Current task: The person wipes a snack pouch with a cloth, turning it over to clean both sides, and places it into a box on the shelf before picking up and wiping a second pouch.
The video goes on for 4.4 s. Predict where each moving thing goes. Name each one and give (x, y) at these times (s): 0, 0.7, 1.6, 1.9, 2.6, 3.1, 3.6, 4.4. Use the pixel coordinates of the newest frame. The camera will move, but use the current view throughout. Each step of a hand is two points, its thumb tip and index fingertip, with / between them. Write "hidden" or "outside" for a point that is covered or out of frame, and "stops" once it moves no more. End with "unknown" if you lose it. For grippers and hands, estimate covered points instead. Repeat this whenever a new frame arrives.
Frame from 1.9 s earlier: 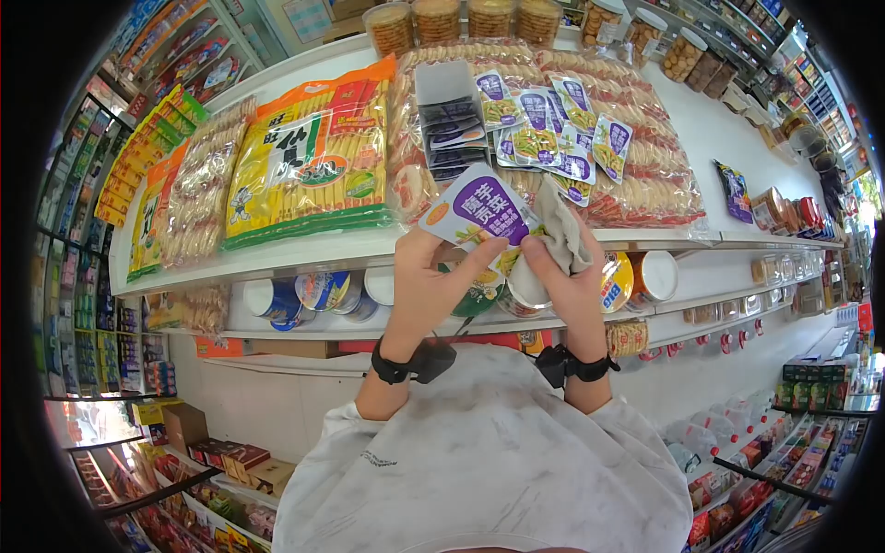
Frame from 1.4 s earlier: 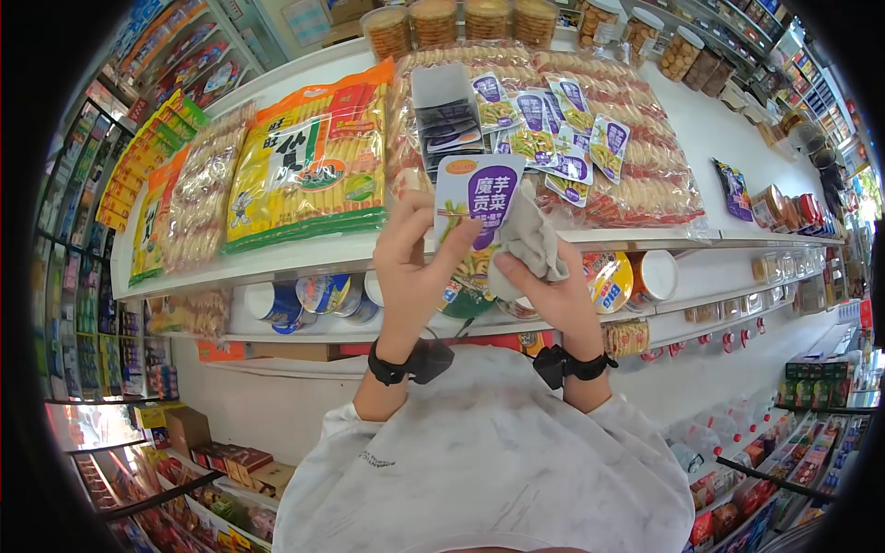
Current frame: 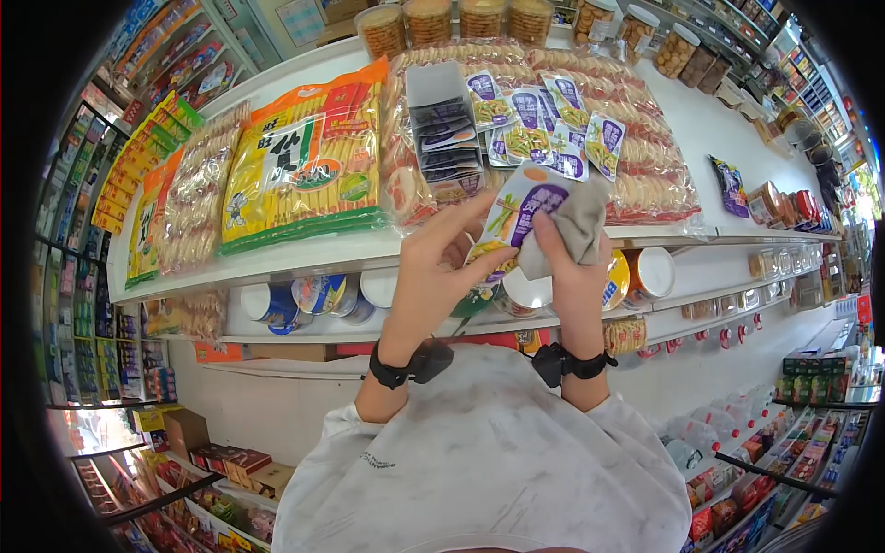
purple and white snack pouch: (520, 221) (490, 212) (469, 223) (472, 196) (476, 227) (485, 233) (459, 205) (463, 213)
grey cleaning cloth: (570, 228) (577, 207) (584, 219) (481, 238) (521, 259) (536, 246) (500, 218) (525, 247)
left hand: (503, 259)/(490, 192) (484, 238)/(479, 202) (472, 224)/(472, 200) (454, 235)/(469, 215) (450, 222)/(456, 203) (471, 225)/(456, 197) (503, 243)/(470, 193) (442, 224)/(453, 206)
right hand: (542, 219)/(550, 206) (578, 213)/(575, 190) (584, 223)/(606, 199) (505, 254)/(498, 213) (475, 273)/(473, 237) (489, 263)/(487, 235) (492, 259)/(507, 211) (491, 262)/(489, 231)

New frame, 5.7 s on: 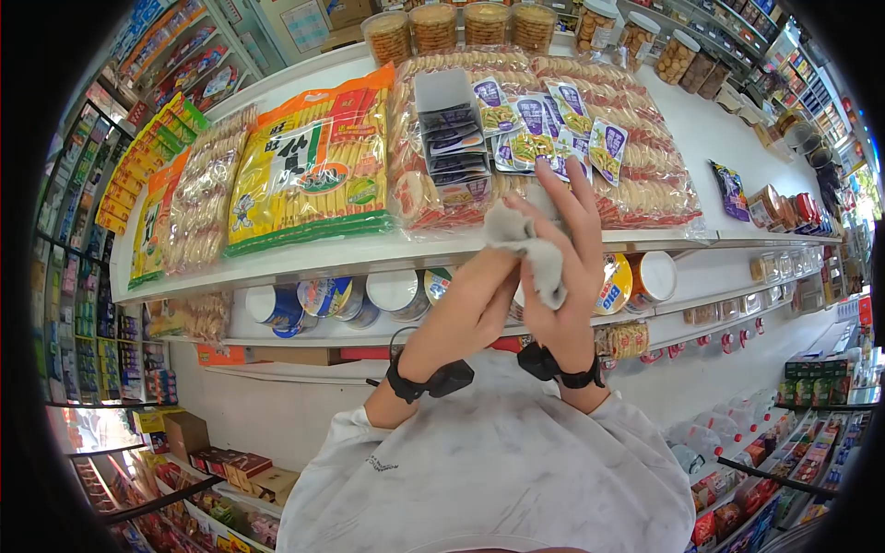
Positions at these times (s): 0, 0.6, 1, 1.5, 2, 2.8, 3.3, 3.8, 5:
purple and white snack pouch: hidden (510, 260) (506, 227) (482, 216) (496, 208) (481, 218) (455, 217) (411, 180) (492, 197)
grey cleaning cloth: (530, 246) (548, 257) (537, 265) (502, 244) (524, 229) (527, 239) (488, 255) (452, 219) (535, 235)
left hand: (513, 277)/(530, 237) (481, 237)/(497, 209) (462, 224)/(443, 192) (499, 238)/(474, 195) (484, 232)/(496, 228) (447, 217)/(455, 203) (469, 228)/(430, 172) (380, 226)/(420, 180) (459, 226)/(455, 208)
right hand: (534, 246)/(525, 191) (502, 260)/(500, 232) (492, 253)/(493, 236) (485, 268)/(496, 224) (528, 225)/(539, 183) (497, 244)/(489, 221) (463, 274)/(468, 244) (436, 285)/(419, 232) (500, 244)/(515, 219)

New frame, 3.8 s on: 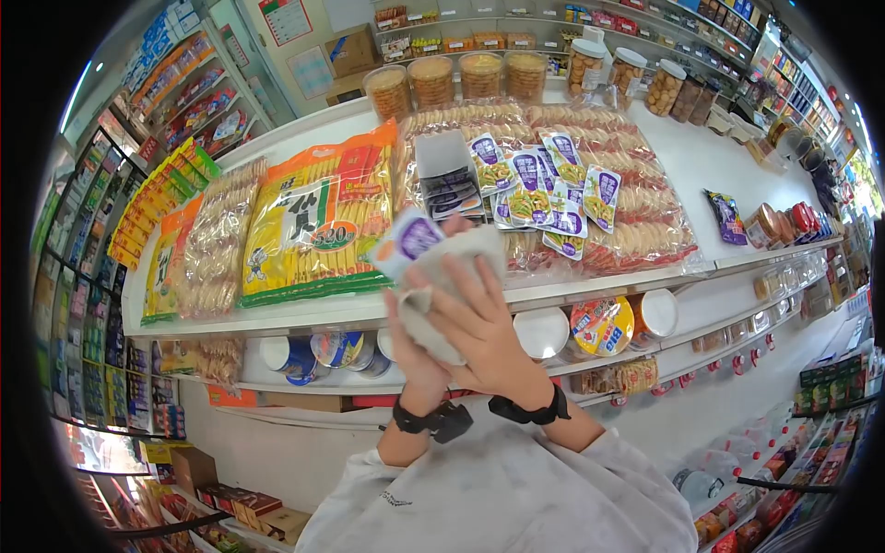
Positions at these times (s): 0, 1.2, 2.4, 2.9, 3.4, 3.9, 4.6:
purple and white snack pouch: (415, 249) (490, 259) (465, 268) (508, 274) (497, 275) (497, 273) (497, 262)
grey cleaning cloth: (454, 283) (532, 292) (548, 286) (534, 298) (535, 295) (528, 305) (534, 307)
left hand: (389, 292)/(423, 247) (461, 289)/(456, 272) (460, 290)/(452, 281) (492, 303)/(479, 295) (491, 299)/(481, 291) (489, 299)/(483, 289) (485, 304)/(474, 287)
right hand: (441, 343)/(424, 297) (500, 302)/(513, 277) (513, 291)/(537, 253) (508, 302)/(525, 258) (509, 299)/(523, 260) (506, 312)/(515, 275) (512, 313)/(521, 278)

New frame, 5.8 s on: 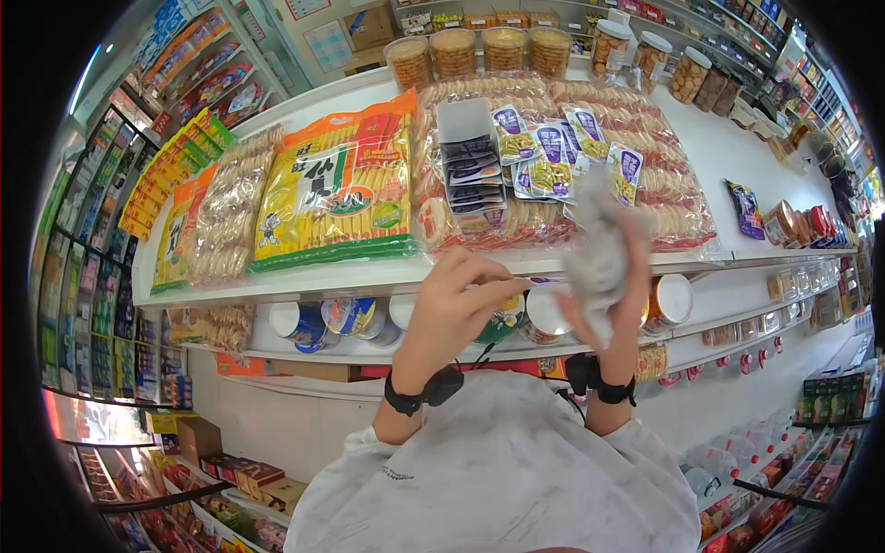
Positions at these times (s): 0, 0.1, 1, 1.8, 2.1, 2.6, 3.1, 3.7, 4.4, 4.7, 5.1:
purple and white snack pouch: (526, 281) (478, 307) (478, 268) (487, 244) (503, 251) (503, 259) (509, 258) (555, 258) (523, 273) (522, 275) (534, 258)
grey cleaning cloth: (597, 256) (539, 279) (564, 281) (566, 277) (579, 276) (571, 278) (575, 278) (631, 274) (640, 256) (562, 293) (573, 280)
left hand: (501, 290)/(510, 279) (510, 291)/(516, 274) (445, 248)/(450, 238) (462, 254)/(472, 254) (497, 273)/(499, 265) (499, 266)/(500, 253) (505, 282)/(496, 245) (504, 278)/(500, 261) (508, 290)/(502, 260) (511, 282)/(506, 255) (514, 284)/(510, 263)
right hand: (565, 274)/(609, 213) (531, 303)/(544, 237) (550, 282)/(537, 250) (593, 254)/(561, 224) (562, 258)/(568, 242) (554, 277)/(555, 248) (553, 265)/(564, 240) (634, 250)/(635, 223) (646, 247)/(658, 216) (528, 292)/(545, 241) (537, 279)/(557, 235)

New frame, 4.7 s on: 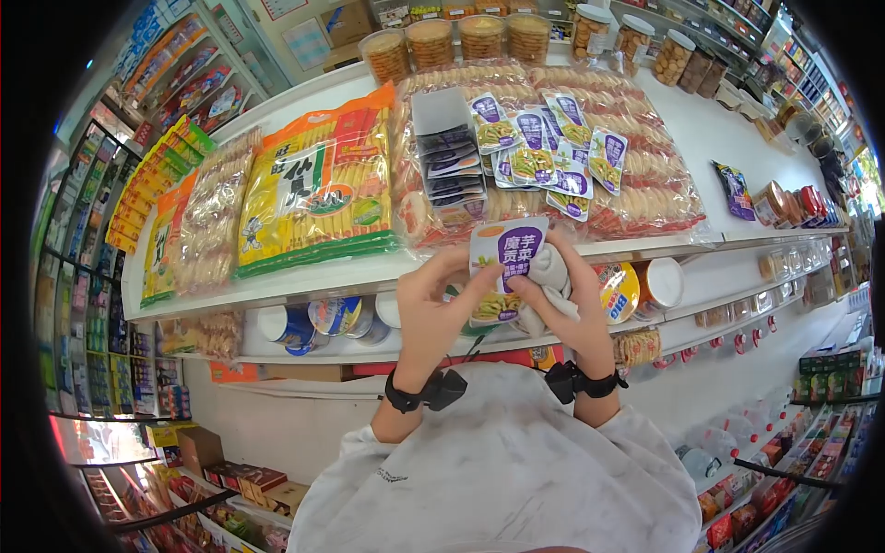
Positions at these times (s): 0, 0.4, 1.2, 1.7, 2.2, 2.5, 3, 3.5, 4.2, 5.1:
purple and white snack pouch: (505, 267) (517, 248) (507, 253) (482, 228) (516, 232) (524, 237) (527, 201) (518, 198) (562, 141) (565, 130)
grey cleaning cloth: (548, 283) (559, 269) (544, 283) (535, 281) (557, 256) (546, 264) (533, 274) (558, 255) (597, 204) (504, 223)
left hand: (493, 275)/(487, 247) (498, 276)/(492, 255) (498, 279)/(496, 258) (485, 258)/(478, 230) (506, 269)/(505, 253) (513, 275)/(507, 255) (501, 258)/(497, 243) (513, 263)/(515, 248) (553, 217)/(542, 159) (452, 199)/(448, 186)
right hand: (512, 284)/(527, 231) (521, 270)/(540, 224) (508, 288)/(520, 242) (502, 283)/(512, 243) (597, 244)/(586, 191) (534, 247)/(560, 201) (523, 260)/(541, 219) (544, 245)/(569, 204) (584, 188)/(607, 169) (497, 247)/(503, 196)

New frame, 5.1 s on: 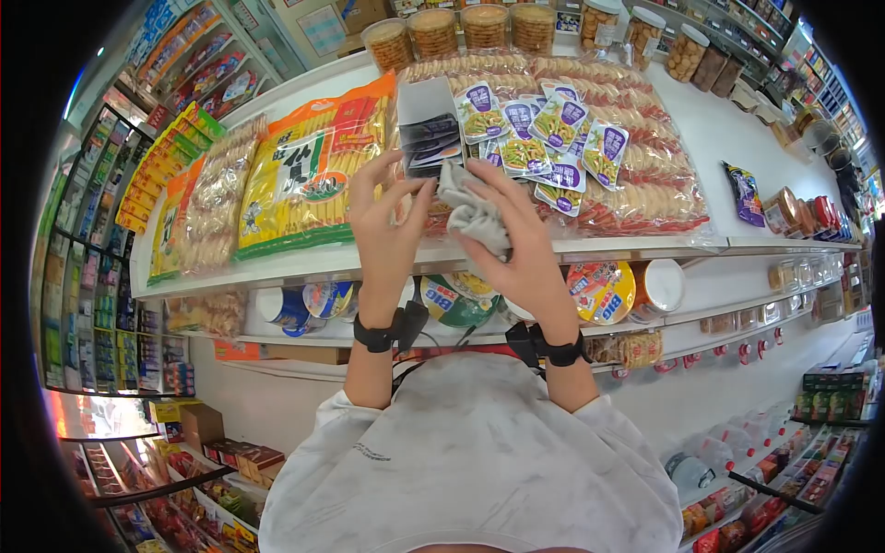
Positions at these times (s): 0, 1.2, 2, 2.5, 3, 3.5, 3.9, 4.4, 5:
grey cleaning cloth: (474, 214) (497, 219) (478, 257) (464, 259) (459, 264) (460, 271) (460, 272) (466, 281) (505, 253)
purple and white snack pouch: (437, 202) (437, 202) (438, 244) (422, 236) (413, 234) (398, 232) (393, 234) (407, 240) (416, 206)
left hand: (426, 189)/(422, 176) (417, 213)/(411, 202) (397, 231)/(431, 209) (376, 215)/(414, 198) (365, 210)/(398, 193) (340, 208)/(373, 190) (337, 207)/(365, 195) (345, 218)/(362, 202) (408, 227)/(388, 192)
right hand: (467, 239)/(473, 186) (481, 231)/(506, 170) (448, 257)/(467, 219) (435, 265)/(452, 228) (431, 274)/(445, 237) (431, 283)/(442, 246) (433, 287)/(442, 253) (444, 278)/(450, 257) (497, 240)/(509, 215)

